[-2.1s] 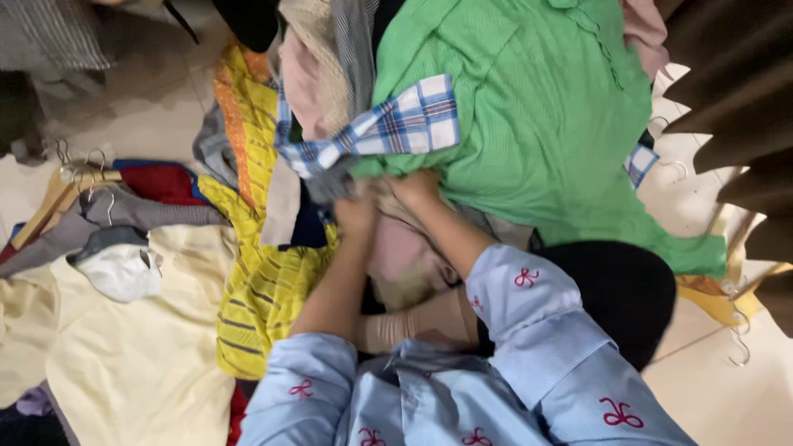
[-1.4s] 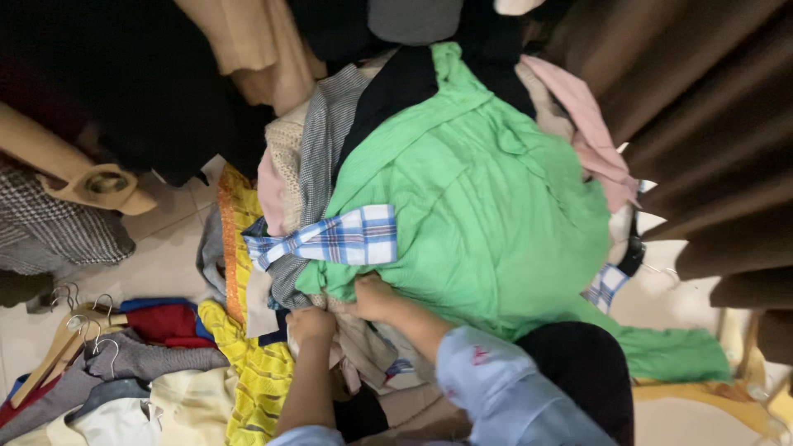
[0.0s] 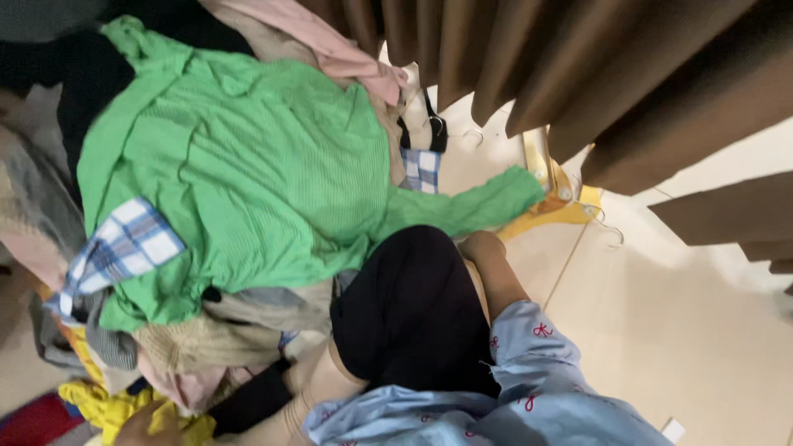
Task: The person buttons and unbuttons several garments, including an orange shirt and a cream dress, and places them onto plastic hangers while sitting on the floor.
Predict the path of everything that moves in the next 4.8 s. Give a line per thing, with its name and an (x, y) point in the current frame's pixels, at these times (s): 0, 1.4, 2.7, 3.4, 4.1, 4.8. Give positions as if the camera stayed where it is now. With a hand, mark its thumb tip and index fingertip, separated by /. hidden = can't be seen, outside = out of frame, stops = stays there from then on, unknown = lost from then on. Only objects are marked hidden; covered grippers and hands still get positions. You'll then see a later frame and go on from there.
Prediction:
green ribbed long-sleeve top: (248, 173) (248, 173) (248, 173) (248, 173) (247, 182) (209, 277)
black plastic hanger: (406, 130) (470, 165) (405, 214) (306, 225) (266, 64) (339, 94)
black plastic hanger: (437, 130) (487, 171) (470, 212) stops
yellow striped garment: (130, 415) hidden (159, 435) stops
blue and white plaid shirt: (124, 248) (124, 248) (124, 248) (124, 248) (111, 259) (3, 335)
left hand: (176, 419)/(165, 406) (268, 242)/(221, 229) (328, 325)/(318, 294) (168, 318)/(183, 312) (201, 258)/(158, 274) outside
right hand: (464, 252)/(476, 253) (457, 191)/(465, 204) (358, 245)/(372, 249) (386, 230)/(389, 218) (323, 110)/(335, 105) (406, 165)/(410, 162)

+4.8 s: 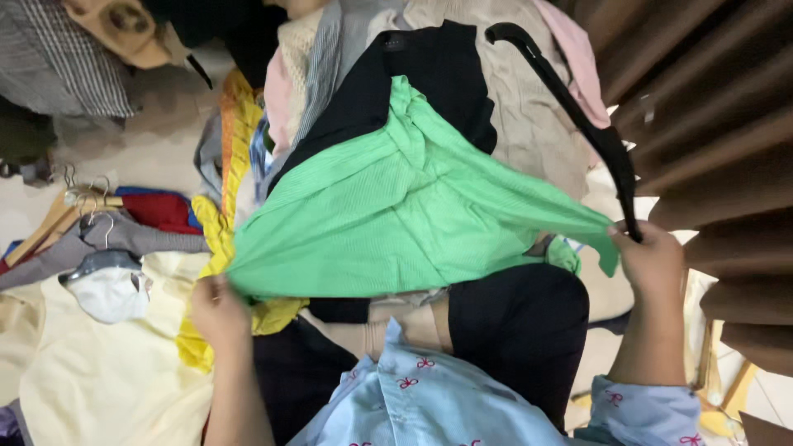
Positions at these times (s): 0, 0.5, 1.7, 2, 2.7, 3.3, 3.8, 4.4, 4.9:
green ribbed long-sleeve top: (403, 217) (412, 229) (382, 198) (377, 194) (386, 198) (356, 225) (394, 338) (399, 239) (410, 240)
black plastic hanger: (607, 149) (625, 167) (485, 160) (471, 158) (496, 95) (496, 95) (496, 95) (496, 95) (502, 104)
left hand: (226, 288)/(232, 289) (335, 209)/(320, 193) (318, 286)/(271, 266) (300, 291)/(299, 300) (315, 347)/(291, 345) (142, 354)/(164, 298) outside/(97, 425) (342, 248)/(340, 235) (359, 221)/(353, 220)
right hand: (613, 240)/(616, 240) (596, 265)/(596, 262) (512, 229)/(516, 228) (496, 231)/(501, 227) (434, 272)/(438, 252) (529, 241)/(531, 236) unknown

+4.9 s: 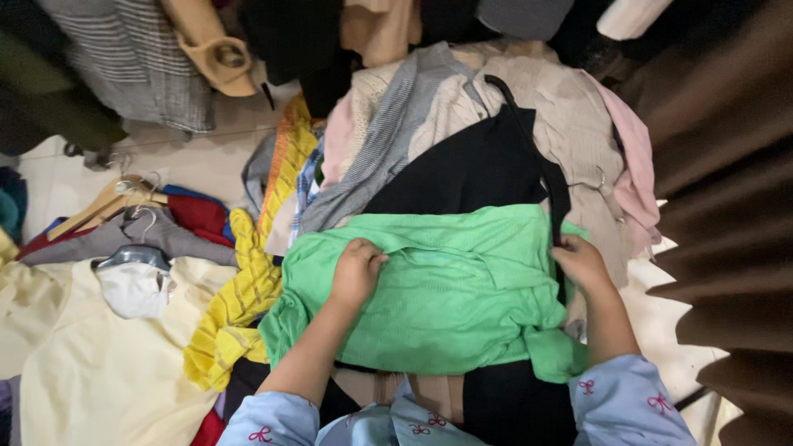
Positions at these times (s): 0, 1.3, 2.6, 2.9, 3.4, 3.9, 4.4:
green ribbed long-sleeve top: (434, 291) (428, 306) (436, 303) (431, 300) (430, 304) (435, 308) (428, 294)
black plastic hanger: (551, 177) (451, 284) (400, 279) (407, 300) (377, 274) (358, 271) (367, 268)
left hand: (387, 264)/(381, 261) (352, 296)/(362, 271) (314, 299)/(321, 288) (321, 304)/(330, 293) (297, 292)/(305, 283) (275, 301)/(284, 290) (296, 314)/(303, 302)
right hand: (555, 258)/(558, 248) (502, 305)/(506, 293) (528, 311)/(532, 284) (554, 289)/(544, 291) (565, 303)/(564, 298) (585, 298)/(582, 294) (513, 346)/(513, 334)

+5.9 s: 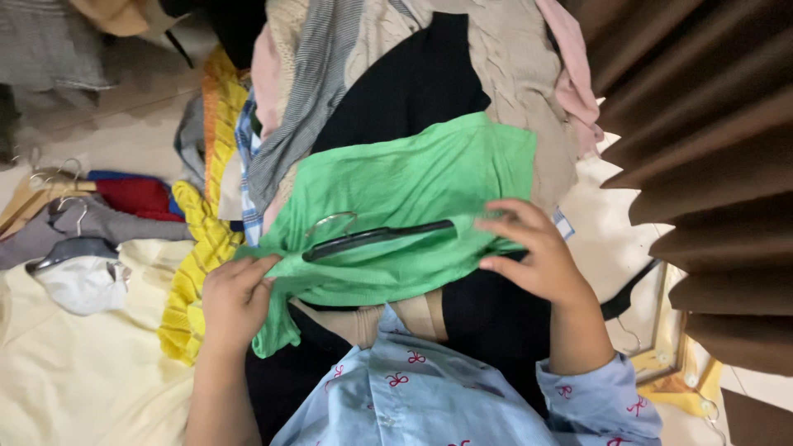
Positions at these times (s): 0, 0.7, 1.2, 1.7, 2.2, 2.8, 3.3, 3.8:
green ribbed long-sleeve top: (396, 223) (364, 237) (210, 248) outside (80, 428) (72, 437) (118, 438) (98, 428)
black plastic hanger: (353, 240) (362, 152) (171, 222) (50, 267) outside (3, 291) (32, 281) (32, 281)
left hand: (276, 279)/(283, 267) (297, 279)/(264, 227) (265, 308)/(267, 270) outside (135, 421)/(94, 445) (153, 377)/(109, 393) (182, 344)/(167, 340) (235, 308)/(226, 286)
right hand: (480, 266)/(475, 234) (532, 197)/(520, 177) unknown

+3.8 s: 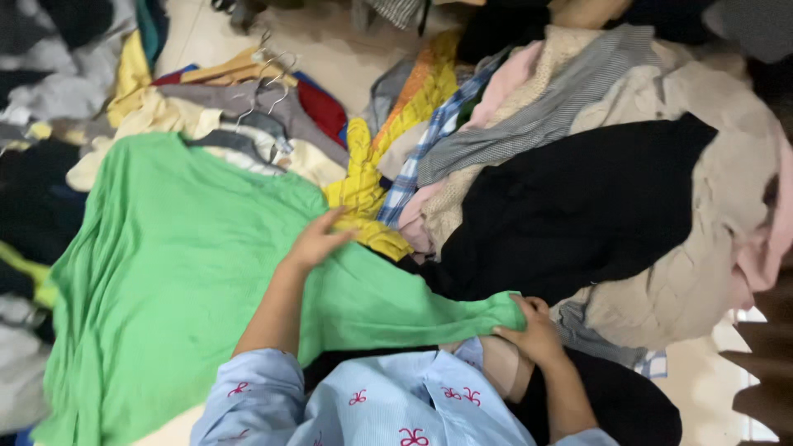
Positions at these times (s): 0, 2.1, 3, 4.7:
green ribbed long-sleeve top: (198, 273) (173, 273) stops
yellow striped garment: (362, 204) (515, 230) (487, 246) (507, 270)
left hand: (352, 247)/(348, 225) (407, 219)/(398, 195) (412, 178)/(397, 185) (368, 175)/(364, 171)
right hand: (499, 337)/(511, 304) (721, 269)/(708, 286) (586, 265)/(645, 245) (616, 287)/(647, 280)

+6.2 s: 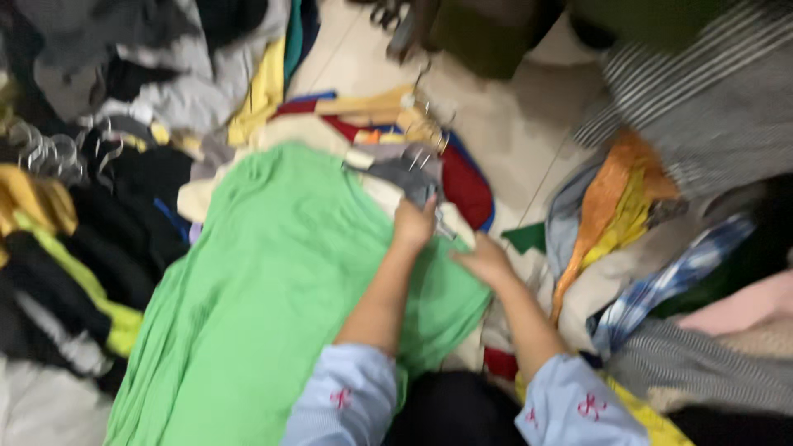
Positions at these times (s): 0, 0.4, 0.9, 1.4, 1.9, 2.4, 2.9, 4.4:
green ribbed long-sleeve top: (285, 285) (340, 238) (428, 295) stops
black plastic hanger: (403, 183) (427, 139) (414, 176) stops
black sleeveless top: (731, 427) (731, 427) (731, 427) (731, 427) outside outside stops
left hand: (434, 200)/(422, 197) (458, 174)/(430, 169) (661, 409)/(642, 353) (742, 441)/outside outside outside outside outside
right hand: (448, 264)/(466, 254) (476, 233)/(503, 199) outside outside outside outside outside outside

